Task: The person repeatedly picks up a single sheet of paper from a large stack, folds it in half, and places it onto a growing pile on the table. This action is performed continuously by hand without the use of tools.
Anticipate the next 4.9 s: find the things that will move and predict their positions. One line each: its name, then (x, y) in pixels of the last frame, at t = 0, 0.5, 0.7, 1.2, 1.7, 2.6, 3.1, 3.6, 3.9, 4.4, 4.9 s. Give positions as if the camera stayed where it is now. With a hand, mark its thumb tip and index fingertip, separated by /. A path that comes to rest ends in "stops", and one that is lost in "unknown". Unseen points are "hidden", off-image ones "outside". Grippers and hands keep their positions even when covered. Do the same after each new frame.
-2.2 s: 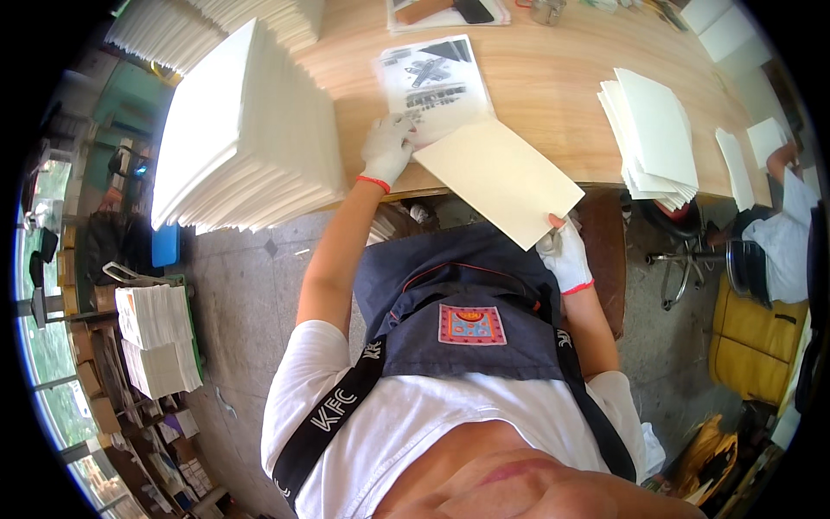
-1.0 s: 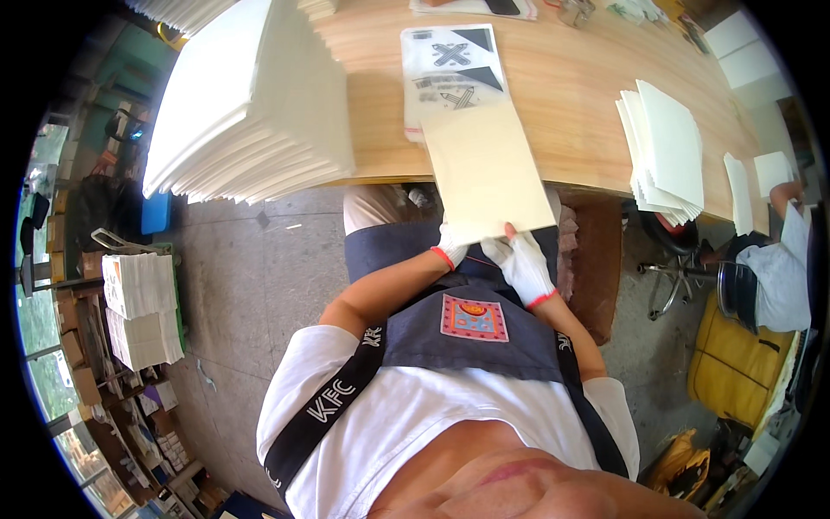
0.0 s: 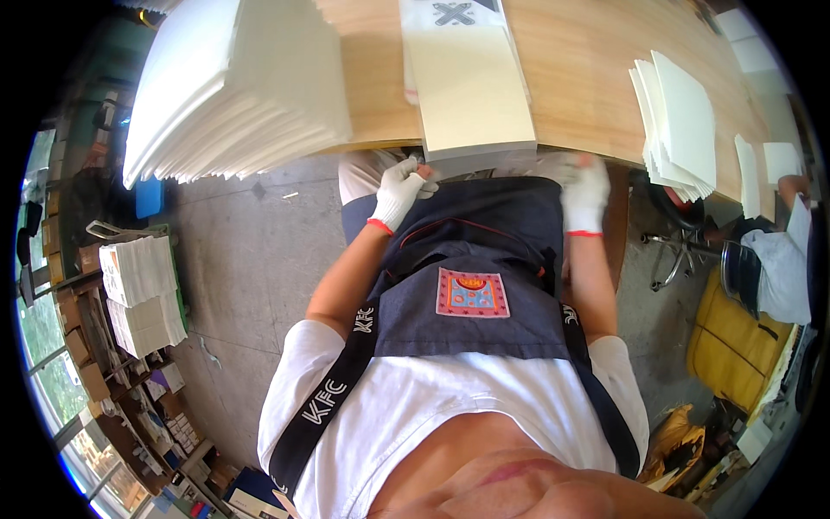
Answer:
cream paper sheet: (472, 88) (473, 87) (464, 98) (458, 88) (184, 55) (188, 45) stops
clear printed plastic sleeve: (472, 91) (473, 89) (464, 98) (458, 88) (184, 55) (188, 45) stops
cream paper sheet: (686, 117) (686, 117) (686, 117) (686, 117) (686, 117) (685, 121) (691, 139) (515, 151) (518, 134) (520, 136) (489, 100)
clear printed plastic sleeve: (453, 14) (453, 14) (453, 14) (453, 14) hidden hidden hidden (463, 39) (464, 31) (465, 32) (491, 99)
left hand: (426, 167)/(429, 172) (441, 157)/(431, 159) (423, 150)/(411, 156) (420, 140)/(401, 144) (132, 162)/(129, 138) (459, 113)/(462, 92) (447, 95)/(458, 81) (415, 76)/(427, 67) (419, 72)/(436, 63) (443, 95)/(434, 80) (480, 174)/(486, 165)
right hand: (576, 162)/(575, 160) (536, 163)/(537, 145) (516, 147)/(525, 147) (506, 149)/(498, 151) (220, 44)/(251, 62) (675, 162)/(671, 162) (681, 202)/(679, 195) (568, 194)/(559, 176) (556, 193)/(552, 181) (553, 197)/(541, 189) (505, 159)/(500, 147)

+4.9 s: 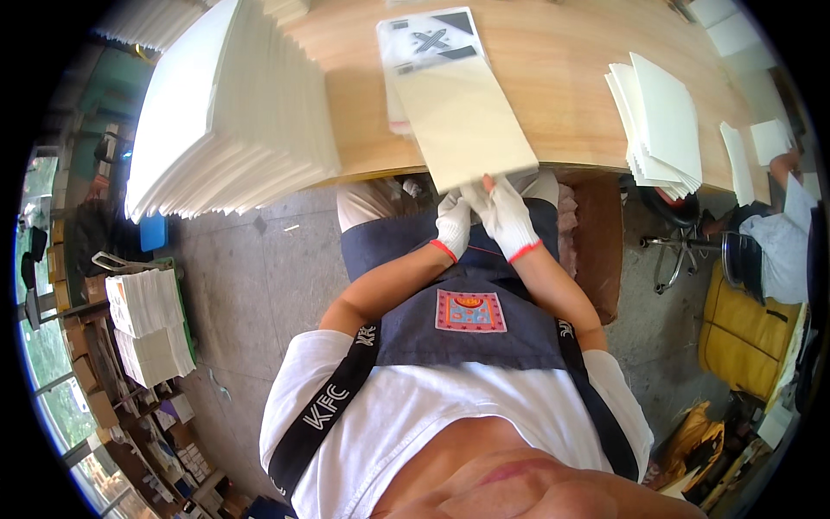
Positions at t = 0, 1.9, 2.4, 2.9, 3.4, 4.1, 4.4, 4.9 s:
cream paper sheet: (467, 123) (445, 120) (439, 126) (424, 118) (162, 118) (168, 103) stops
clear printed plastic sleeve: (467, 123) (445, 123) (438, 126) (425, 118) (167, 113) (168, 103) stops
left hand: (467, 197)/(472, 187) (395, 203)/(394, 201) (404, 188)/(394, 190) (391, 179)/(377, 184) (139, 195)/(139, 171) (183, 246)/(177, 227) (320, 234)/(320, 223) (427, 131)/(429, 111)
right hand: (488, 180)/(482, 169) (594, 260)/(598, 256) (494, 175)/(505, 174) (483, 167)/(472, 172) (220, 92)/(254, 101) (440, 80)/(429, 50) (659, 166)/(653, 161) (654, 167)/(646, 164)

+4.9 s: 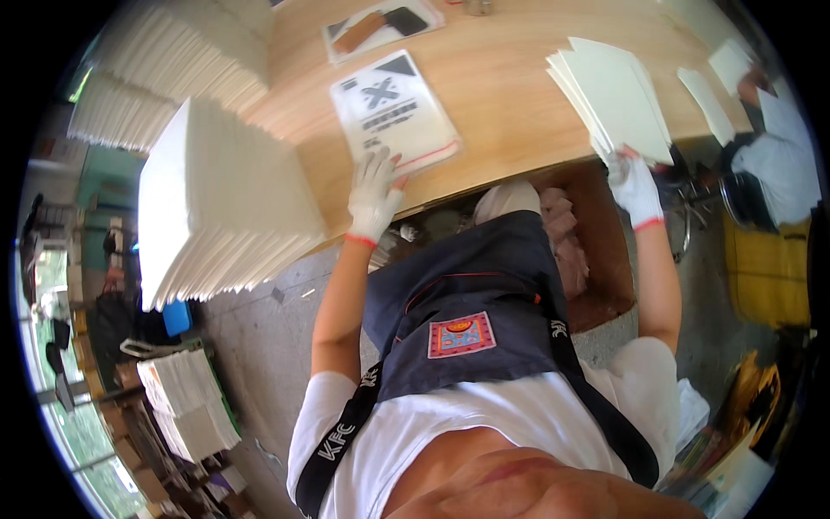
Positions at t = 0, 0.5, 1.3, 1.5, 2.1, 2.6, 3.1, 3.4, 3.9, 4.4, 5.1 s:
cream paper sheet: (620, 99) (571, 128) (466, 178) (459, 182) (432, 150) (420, 146) (420, 151) (415, 154) (413, 168) (188, 200) (163, 201)
clear printed plastic sleeve: (393, 114) (393, 114) (384, 109) (380, 114) (430, 154) (416, 151) (418, 154) (414, 157) (412, 168) (184, 204) (163, 201)
left hand: (401, 177)/(397, 158) (382, 166)/(391, 152) (378, 161)/(389, 146) (394, 173)/(373, 156) (459, 224)/(463, 216) (411, 227)/(417, 229) (399, 237)/(401, 235) (406, 230)/(406, 227) (391, 224)/(390, 223) (147, 310)/(132, 282) (297, 306)/(293, 292)
right hand: (625, 144)/(616, 144) (623, 172)/(612, 157) (513, 209)/(508, 202) (506, 225)/(496, 214) (478, 197)/(466, 190) (425, 229)/(425, 218) (597, 234)/(599, 227) (517, 202)/(512, 183) (493, 177)/(500, 181) (277, 142)/(284, 154) (574, 126)/(564, 128)

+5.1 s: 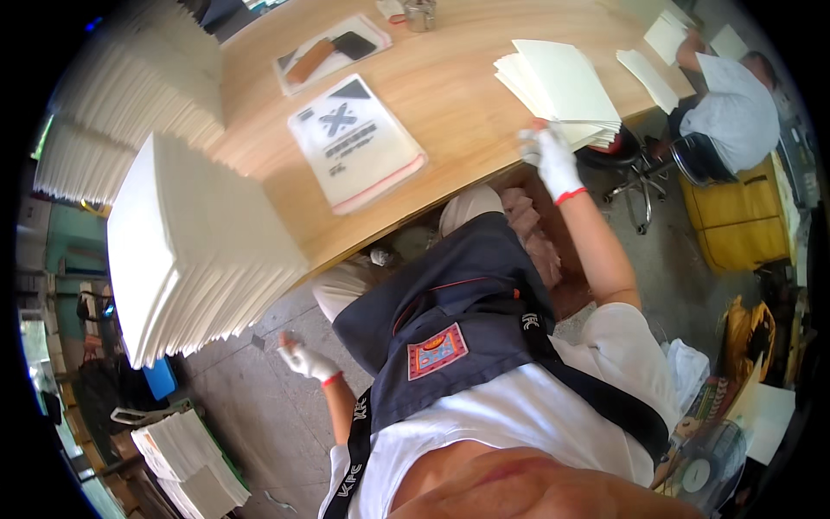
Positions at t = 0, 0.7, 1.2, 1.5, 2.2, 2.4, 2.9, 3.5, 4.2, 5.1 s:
cream paper sheet: (568, 82) (571, 102) (531, 123) (446, 208) (432, 194) (432, 206) (419, 212) (388, 168) (387, 177) (381, 188)
clear printed plastic sleeve: (355, 143) (355, 143) (355, 143) (362, 140) (339, 149) (344, 158) (351, 187) (384, 175) (384, 182) (379, 189)
left hand: (285, 342)/(278, 329) (375, 190)/(372, 174) (343, 188)/(353, 172) (335, 186)/(343, 171) (363, 197)/(346, 186) (381, 198)/(398, 179) (377, 231)/(396, 216) (407, 241)/(410, 240) (381, 263)/(386, 264) (363, 236)/(361, 236)
right hand: (533, 125)/(523, 128) (574, 149)/(564, 155) (582, 162)/(577, 148) (517, 208)/(501, 196) (492, 225)/(482, 218) (493, 231)/(481, 226) (475, 234)/(466, 224) (435, 222)/(424, 221) (552, 212)/(554, 214) (452, 200)/(451, 213)

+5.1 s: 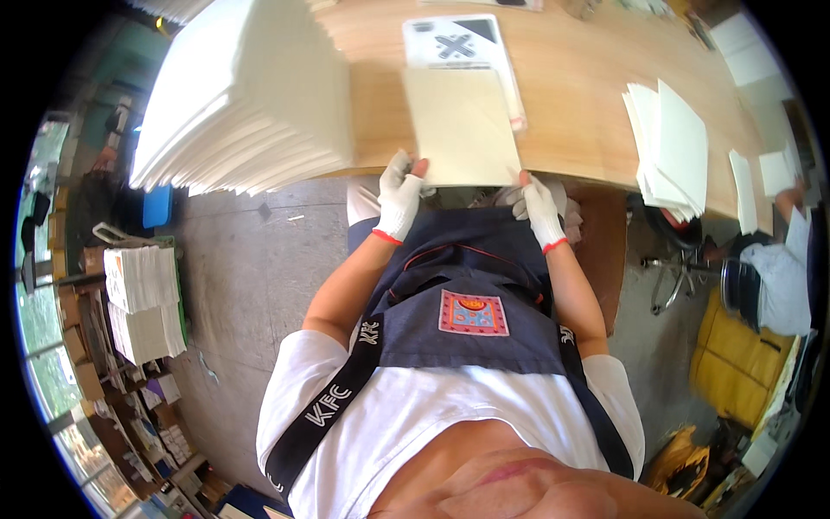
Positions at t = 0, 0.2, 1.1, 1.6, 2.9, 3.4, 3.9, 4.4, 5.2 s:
cream paper sheet: (463, 127) (418, 79) (195, 66) stops
clear printed plastic sleeve: (463, 127) (418, 79) (195, 66) stops
cream paper sheet: (682, 143) (682, 143) (682, 143) (681, 150) (520, 167) (517, 171) (514, 174) (514, 180) (489, 124)
clear printed plastic sleeve: (455, 47) (455, 47) (455, 47) (455, 47) (464, 66) (454, 75) (443, 82) (438, 96) (489, 127)
left hand: (423, 162)/(421, 161) (346, 166)/(335, 163) (319, 224)/(318, 215) (455, 126)/(461, 111) (425, 111)/(438, 105) (425, 134)/(432, 122) (419, 141)/(424, 122) (432, 164)/(415, 143) (490, 199)/(493, 197)
right hand: (520, 176)/(513, 187) (475, 136)/(465, 146) (628, 150)/(625, 145) (667, 170)/(662, 167) (562, 214)/(560, 200) (555, 223)/(550, 208) (557, 223)/(552, 209) (558, 234)/(547, 222) (517, 188)/(505, 178)

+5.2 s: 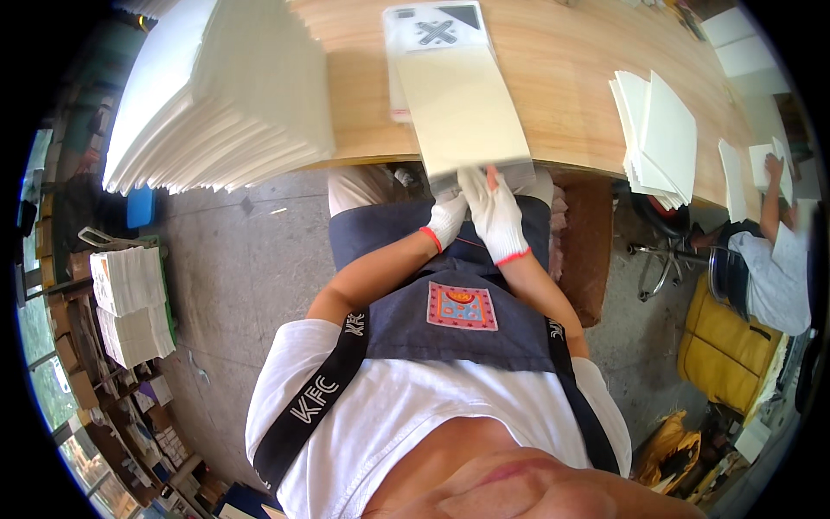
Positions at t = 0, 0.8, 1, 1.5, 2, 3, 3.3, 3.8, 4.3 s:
cream paper sheet: (467, 112) (452, 100) (452, 105) (441, 113) (428, 107) (163, 63) stops
clear printed plastic sleeve: (467, 114) (452, 103) (452, 107) (441, 113) (428, 107) (163, 63) stops
cream paper sheet: (672, 132) (672, 132) (672, 132) (672, 132) (672, 132) (672, 132) (671, 136) (656, 150) (546, 165)
left hand: (471, 188)/(474, 185) (410, 177)/(413, 184) (400, 187)/(399, 184) (401, 170)/(391, 177) (390, 158)/(384, 153) (308, 215)/(310, 203) (396, 179)/(404, 171) (433, 115)/(439, 104) (405, 103)/(420, 90)
right hand: (498, 176)/(485, 166) (502, 174)/(500, 174) (584, 253)/(589, 251) (495, 167)/(502, 164) (479, 163)/(474, 166) (638, 152)/(631, 148) (658, 160)/(648, 153) (653, 190)/(643, 184) (606, 209)/(597, 190)

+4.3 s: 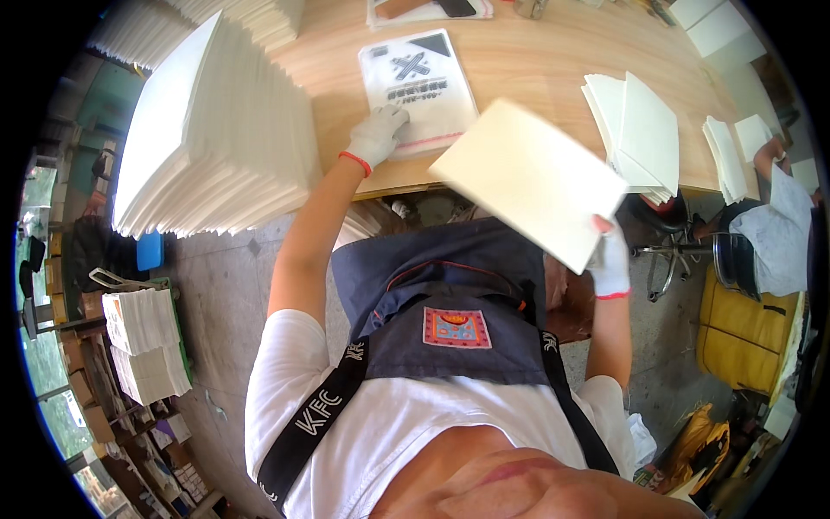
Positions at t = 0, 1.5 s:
cream paper sheet: (529, 182) (433, 127)
clear printed plastic sleeve: (418, 93) (435, 129)
left hand: (392, 137)/(404, 122) (451, 210)/(457, 201)
right hand: (594, 216)/(584, 199) (478, 177)/(466, 171)

